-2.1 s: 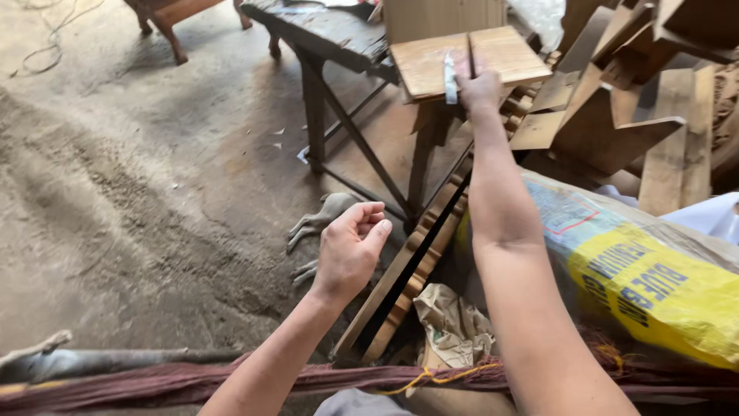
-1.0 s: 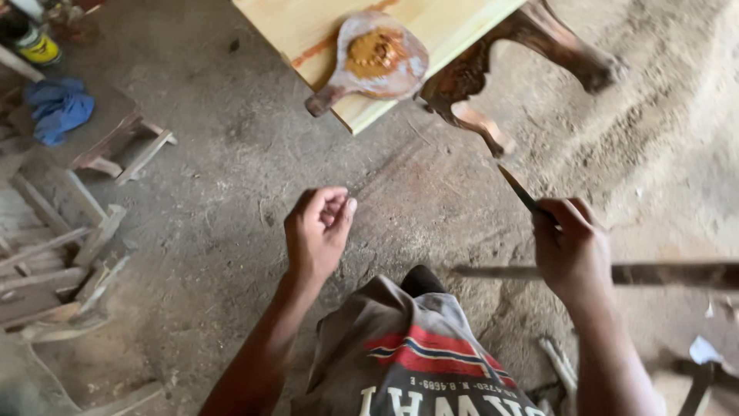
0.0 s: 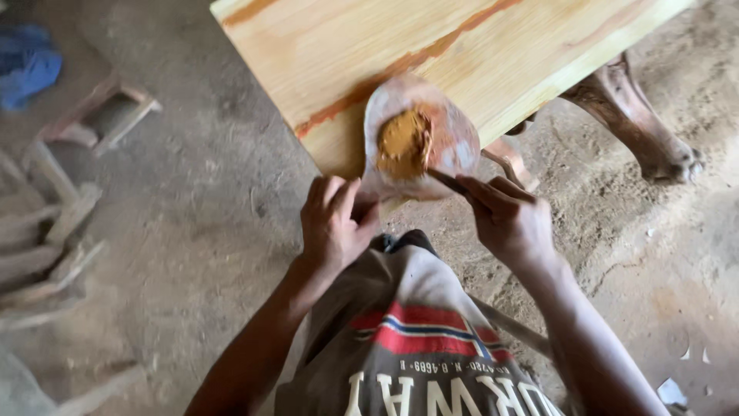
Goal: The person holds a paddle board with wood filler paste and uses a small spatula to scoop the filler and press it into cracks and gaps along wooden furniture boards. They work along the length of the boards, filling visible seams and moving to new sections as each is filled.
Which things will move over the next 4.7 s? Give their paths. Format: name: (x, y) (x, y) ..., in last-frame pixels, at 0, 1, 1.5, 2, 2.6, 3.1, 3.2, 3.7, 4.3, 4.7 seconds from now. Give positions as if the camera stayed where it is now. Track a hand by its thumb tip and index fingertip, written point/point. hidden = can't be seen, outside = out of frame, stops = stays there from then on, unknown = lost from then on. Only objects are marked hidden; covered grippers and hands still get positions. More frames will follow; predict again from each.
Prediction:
wooden paddle board with filler paste: (418, 141) (442, 155) (449, 155) stops
small dark-handled spatula: (450, 183) (486, 168) (484, 195) (502, 173) (472, 194) (481, 160) (464, 176) (498, 160) (494, 141) (503, 133)
left hand: (374, 204)/(360, 182) (394, 212)/(381, 184) stops
right hand: (479, 173)/(466, 160) (509, 182)/(494, 176) (504, 197)/(489, 188) (505, 198)/(501, 189) (501, 201)/(474, 187) (514, 166)/(486, 154) (505, 176)/(473, 166) (508, 151)/(492, 143) (513, 148)/(497, 153) (520, 152)/(510, 142)

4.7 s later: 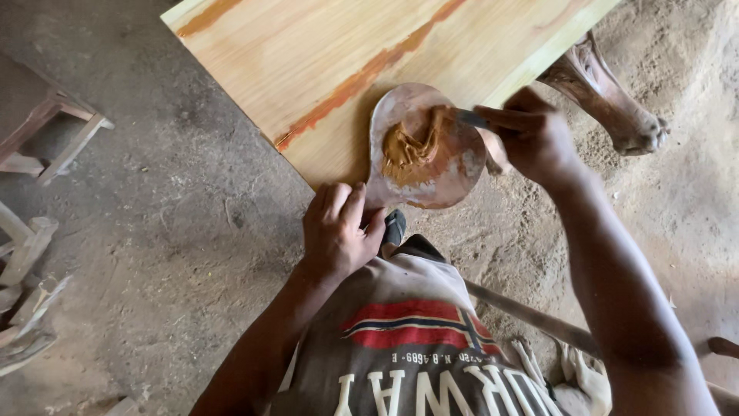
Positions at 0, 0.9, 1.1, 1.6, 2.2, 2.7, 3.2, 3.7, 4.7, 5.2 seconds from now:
small dark-handled spatula: (472, 119) (471, 181) (438, 165) (459, 172) (436, 193) (484, 159) (433, 129) (434, 187) (443, 182) (420, 196)
right hand: (491, 135)/(480, 127) (477, 186)/(458, 182) (473, 172)/(444, 162) (478, 164)/(455, 166) (459, 205)/(452, 186) (476, 164)/(461, 163) (465, 132)/(442, 140) (461, 196)/(449, 190) (460, 193)/(456, 178) (445, 201)/(430, 189)

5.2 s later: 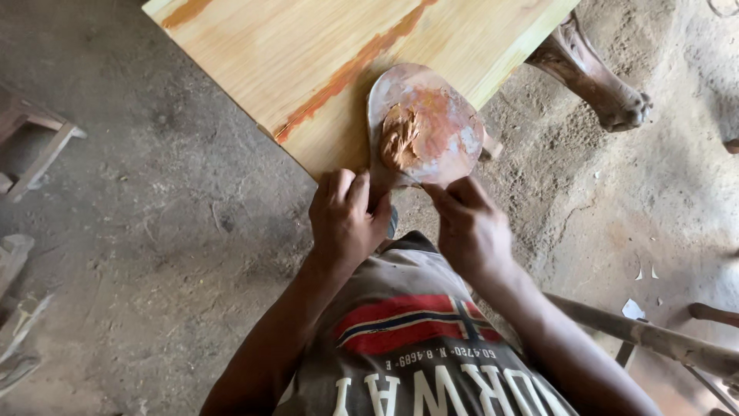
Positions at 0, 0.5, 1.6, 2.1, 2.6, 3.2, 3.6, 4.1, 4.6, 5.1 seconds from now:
wooden paddle board with filler paste: (423, 126) (422, 127) (420, 125) (422, 127) (420, 125) (419, 125) (420, 124) (420, 123) (427, 125) (142, 222)
small dark-handled spatula: (420, 184) (440, 148) (433, 144) (445, 160) (470, 168) (445, 222) (457, 188) (473, 198) (557, 181) (412, 120)
left hand: (387, 196)/(368, 173) (386, 197)/(368, 175) (384, 196)/(365, 172) (385, 195)/(365, 173) (400, 197)/(372, 184) (397, 197)/(373, 186) (395, 200)/(373, 187) (395, 197)/(371, 191) (393, 196)/(370, 184) (223, 285)/(206, 291)
right hand: (445, 187)/(430, 177) (458, 156)/(442, 148) (476, 162)/(448, 142) (490, 188)/(465, 159) (479, 196)/(481, 174) (440, 228)/(442, 210) (466, 199)/(467, 206) (485, 216)/(482, 203) (547, 196)/(557, 176) (426, 120)/(420, 110)

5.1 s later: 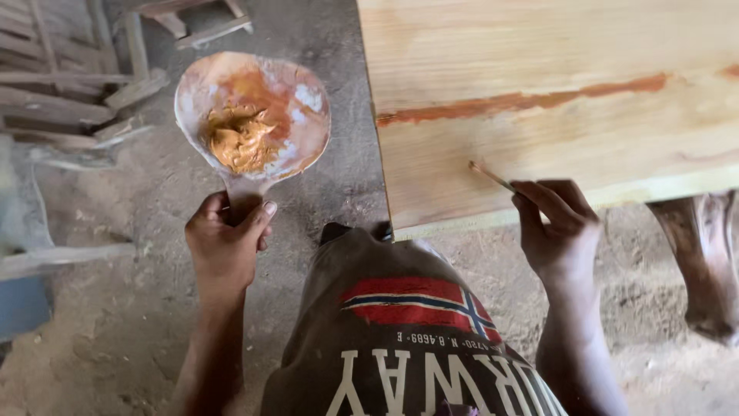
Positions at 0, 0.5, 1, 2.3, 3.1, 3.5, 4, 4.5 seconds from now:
wooden paddle board with filler paste: (252, 120) (282, 151) (285, 136) (282, 137) (287, 129) (290, 127) (287, 127) (281, 127)
small dark-handled spatula: (505, 184) (423, 126) (427, 125) (415, 133) (422, 141) (462, 138) (477, 134) (450, 145)
left hand: (269, 204)/(255, 199) (289, 228)/(279, 222) (288, 208)/(277, 202) (283, 207)/(273, 200) (283, 203)/(273, 196) (284, 202)/(276, 195) (283, 200)/(273, 193) (277, 198)/(268, 192)
right hand: (516, 192)/(517, 181) (459, 131)/(442, 120) (462, 130)/(436, 122) (451, 142)/(431, 125) (453, 165)/(436, 140) (477, 164)/(464, 140) (493, 153)/(479, 138) (477, 157)/(465, 135)

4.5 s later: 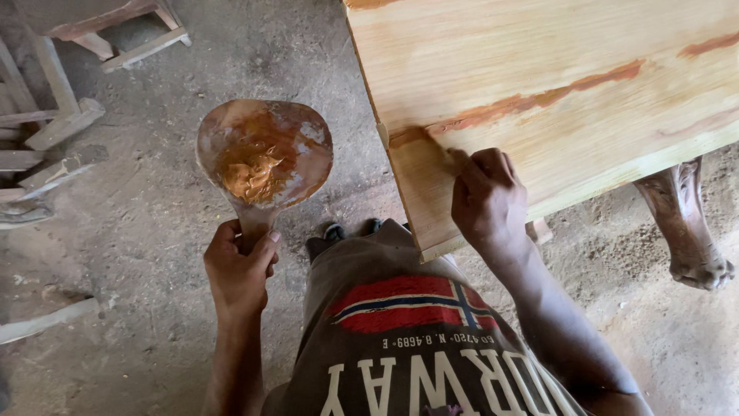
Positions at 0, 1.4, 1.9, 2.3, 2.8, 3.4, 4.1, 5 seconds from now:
small dark-handled spatula: (449, 155) (473, 124) (473, 143) (509, 136) (505, 138) (452, 154) (425, 157) (456, 152)
right hand: (477, 163)/(463, 144) (486, 136)/(469, 130) (498, 157)/(478, 140) (528, 154)/(513, 139) (520, 158)/(506, 139) (466, 175)/(454, 154) (448, 174)/(433, 161) (480, 161)/(471, 147)

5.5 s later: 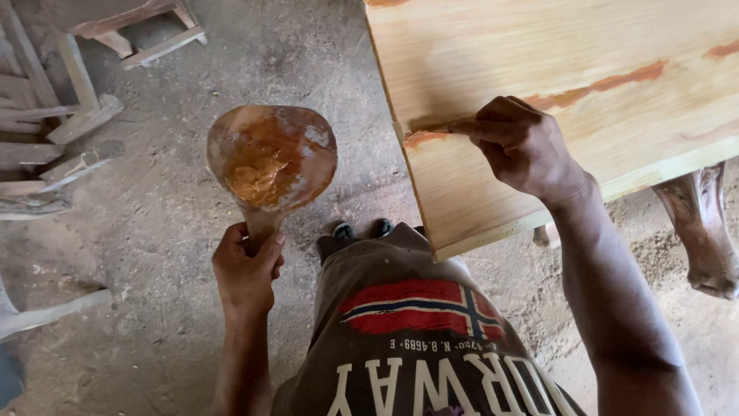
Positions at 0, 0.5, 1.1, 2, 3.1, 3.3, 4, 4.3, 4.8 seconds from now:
wooden paddle board with filler paste: (271, 161) (270, 170) (272, 166) (276, 154) (251, 138) (255, 128) (529, 99) (618, 104) (616, 137)
small dark-handled spatula: (446, 128) (445, 118) (457, 154) (525, 146) (540, 129) (508, 138) (527, 195) (585, 197) (662, 201)
left hand: (280, 235)/(269, 231) (284, 239)/(273, 237) (284, 237)/(273, 235) (279, 233)/(270, 227) (252, 230)/(242, 220) (254, 224)/(245, 218) (485, 192)/(483, 190) (458, 208)/(464, 188) (342, 121)/(351, 137)
right hand: (476, 136)/(457, 127) (461, 122)/(444, 120) (473, 153)/(461, 150) (528, 150)/(525, 157) (568, 138)/(556, 120) (538, 155)/(528, 137) (506, 204)/(496, 204) (603, 209)/(602, 196) (616, 214)/(612, 212)

